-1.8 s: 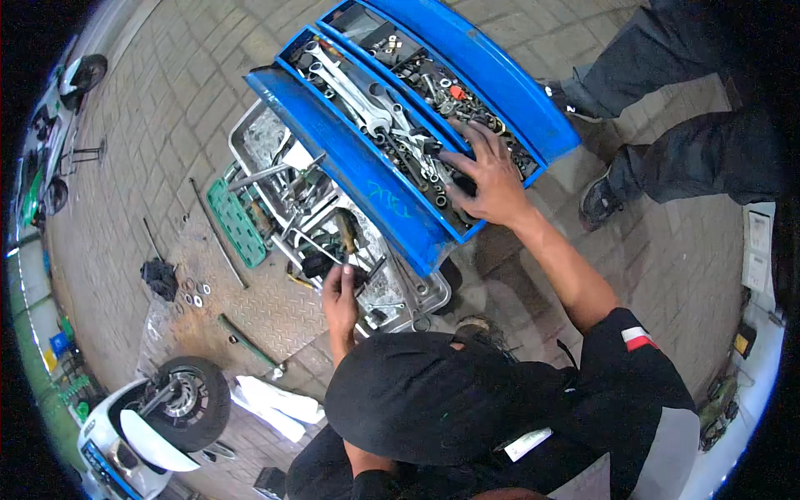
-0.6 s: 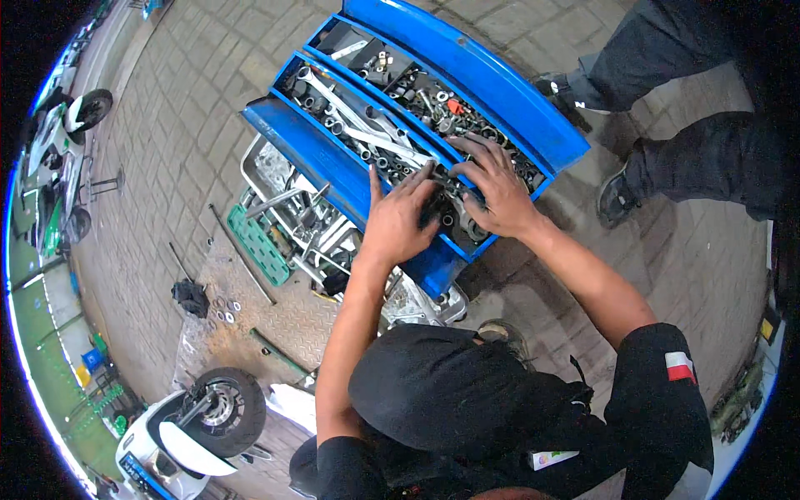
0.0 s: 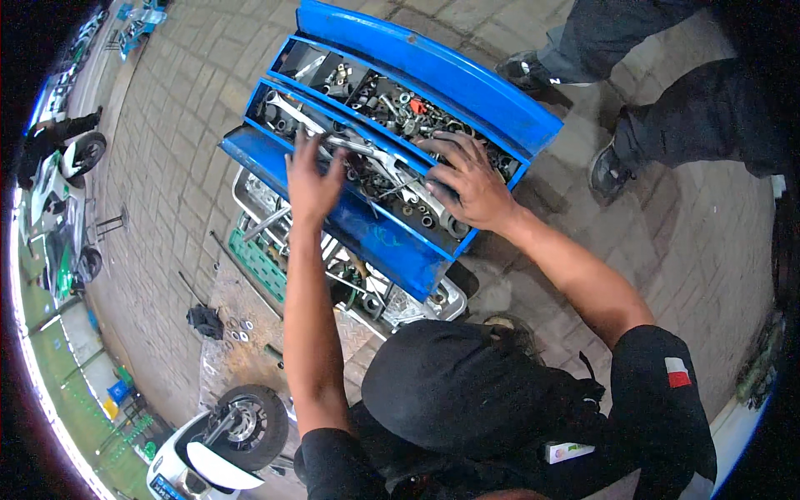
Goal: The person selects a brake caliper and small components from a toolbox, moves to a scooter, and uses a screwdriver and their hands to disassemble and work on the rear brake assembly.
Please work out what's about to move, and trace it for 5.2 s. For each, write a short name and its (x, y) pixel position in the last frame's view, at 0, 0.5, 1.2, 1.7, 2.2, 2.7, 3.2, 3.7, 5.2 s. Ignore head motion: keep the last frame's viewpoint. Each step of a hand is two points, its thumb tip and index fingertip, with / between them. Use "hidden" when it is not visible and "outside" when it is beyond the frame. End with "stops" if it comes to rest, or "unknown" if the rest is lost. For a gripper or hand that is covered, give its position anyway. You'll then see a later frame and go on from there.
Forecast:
left hand: (341, 151)/(322, 131) (353, 173)/(335, 139) (391, 194)/(362, 151) (353, 171)/(351, 151) (351, 180)/(359, 170) (344, 157)/(348, 137) (342, 172)/(331, 147) (390, 185)/(372, 139) (356, 165)/(346, 150)
right hand: (432, 187)/(437, 176) (443, 191)/(434, 165) (448, 184)/(433, 146) (450, 183)/(437, 151) (453, 181)/(438, 155) (452, 181)/(437, 155) (452, 181)/(436, 152) (444, 186)/(434, 150) (444, 186)/(431, 146)

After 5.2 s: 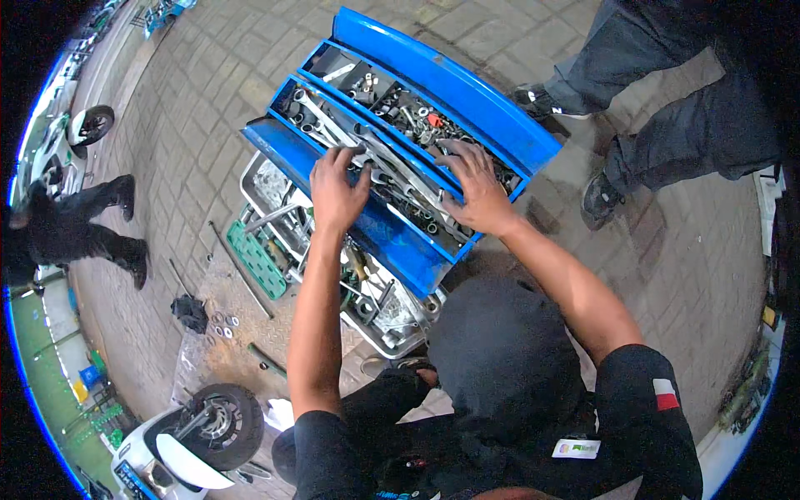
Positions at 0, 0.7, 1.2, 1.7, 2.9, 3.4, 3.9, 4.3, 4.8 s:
left hand: (367, 167)/(360, 152) (361, 401)/(347, 357) (394, 424)/(373, 376) (418, 439)/(408, 390) (390, 372)/(378, 319) (388, 369)/(378, 317) (390, 371)/(380, 314) (393, 380)/(382, 320) (389, 400)/(375, 338)
right hand: (448, 194)/(440, 155) (436, 201)/(430, 151) (424, 176)/(409, 144) (403, 192)/(370, 169) (403, 207)/(372, 190) (397, 208)/(373, 189) (395, 208)/(380, 192) (396, 206)/(372, 188) (407, 175)/(408, 163)

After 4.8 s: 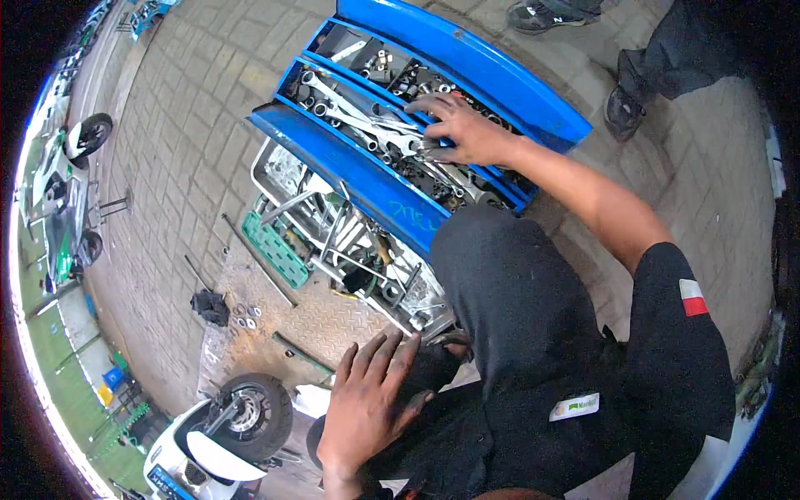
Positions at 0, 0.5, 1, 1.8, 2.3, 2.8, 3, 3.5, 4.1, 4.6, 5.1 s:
left hand: (428, 394)/(414, 335) (421, 376)/(408, 320) unknown
right hand: (433, 157)/(434, 144) (425, 150)/(419, 131) (389, 123)/(367, 104) (450, 168)/(392, 130) (461, 175)/(408, 180) (441, 100)/(434, 68) (500, 122)/(493, 90) (489, 214)/(480, 216) (493, 200)/(474, 194) (388, 248)/(362, 251) (328, 354)/(316, 351)

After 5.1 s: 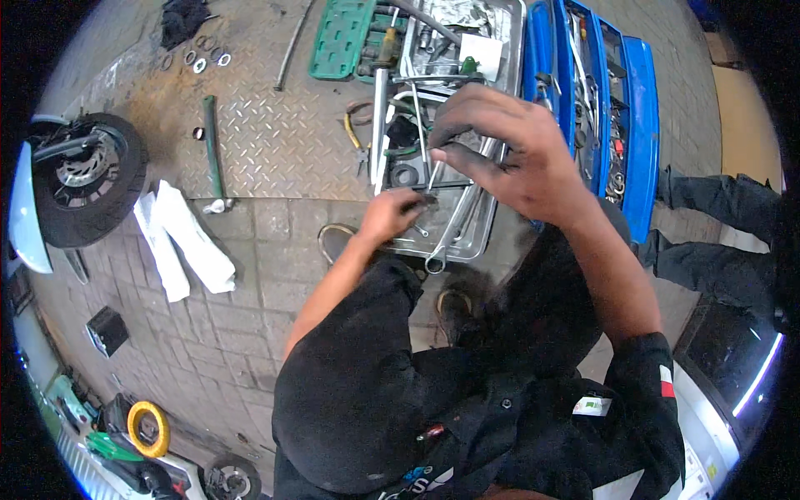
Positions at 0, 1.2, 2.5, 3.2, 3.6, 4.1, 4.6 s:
small metal socket: (429, 199) (389, 161) hidden (714, 65) hidden hidden hidden
left hand: (420, 210)/(420, 199) (378, 168)/(383, 155) (321, 159)/(326, 128) unknown
right hand: (447, 155)/(447, 134) (427, 177)/(414, 154) (384, 166)/(370, 157) (603, 89)/(633, 46) (476, 144)/(474, 108) (509, 161)/(500, 133) (563, 186)/(568, 166)

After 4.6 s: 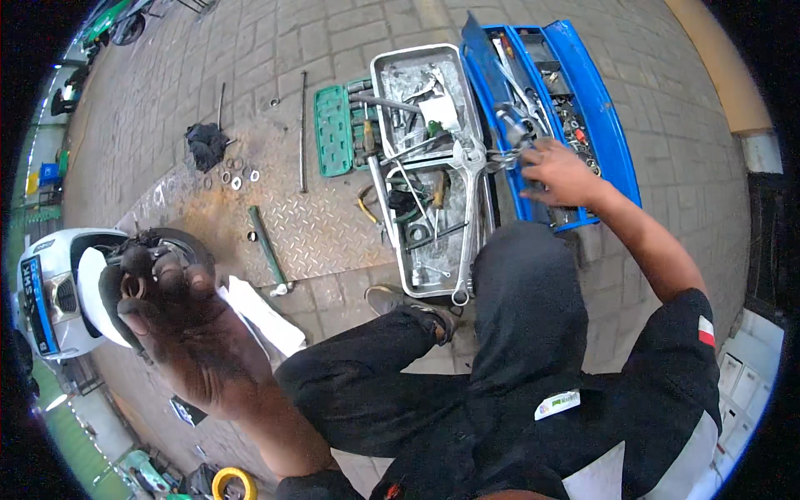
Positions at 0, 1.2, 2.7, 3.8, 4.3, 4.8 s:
small metal socket: (132, 286) (189, 308) (149, 406) hidden hidden hidden
left hand: (139, 359)/(115, 279) (193, 325)/(181, 297) (162, 426)/(147, 407) (332, 474)/(317, 448) (451, 438)/(453, 423) (435, 443)/(439, 423)
right hand: (533, 197)/(531, 178) (524, 143)/(532, 115) (529, 136)/(534, 132) (440, 161)/(433, 146) (382, 158)/(377, 140) (381, 153)/(383, 141)

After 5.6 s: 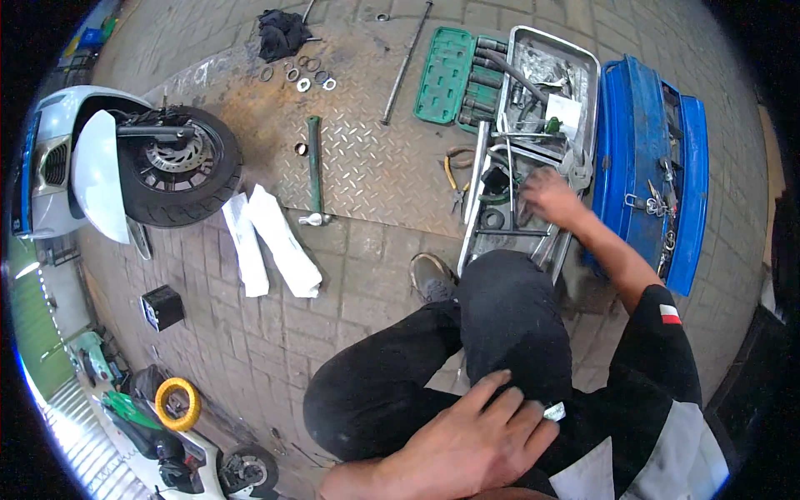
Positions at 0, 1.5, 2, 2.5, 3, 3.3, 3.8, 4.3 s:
small metal socket: hidden outside (225, 486) (242, 474) (165, 465) (149, 437) (175, 431) hidden
screwdriver with yellow and black handle: (530, 190) outside (131, 437) (62, 309) (74, 327) (79, 335) (86, 343) (78, 315)
screwdriver with worn amber handle: (528, 210) outside (152, 428) (63, 284) (75, 308) (80, 317) (87, 328) (86, 309)
left hand: (528, 445)/(536, 431) outside (220, 485)/(227, 483) (245, 482)/(246, 473) (165, 466)/(164, 462) (149, 438)/(149, 435) (167, 421)/(168, 416) (134, 395)/(132, 391)
right hand: (531, 208)/(527, 197) outside (189, 398)/(199, 382) (75, 299)/(77, 291) (95, 336)/(97, 329) (85, 328)/(86, 321) (87, 333)/(89, 328) (90, 310)/(92, 306)

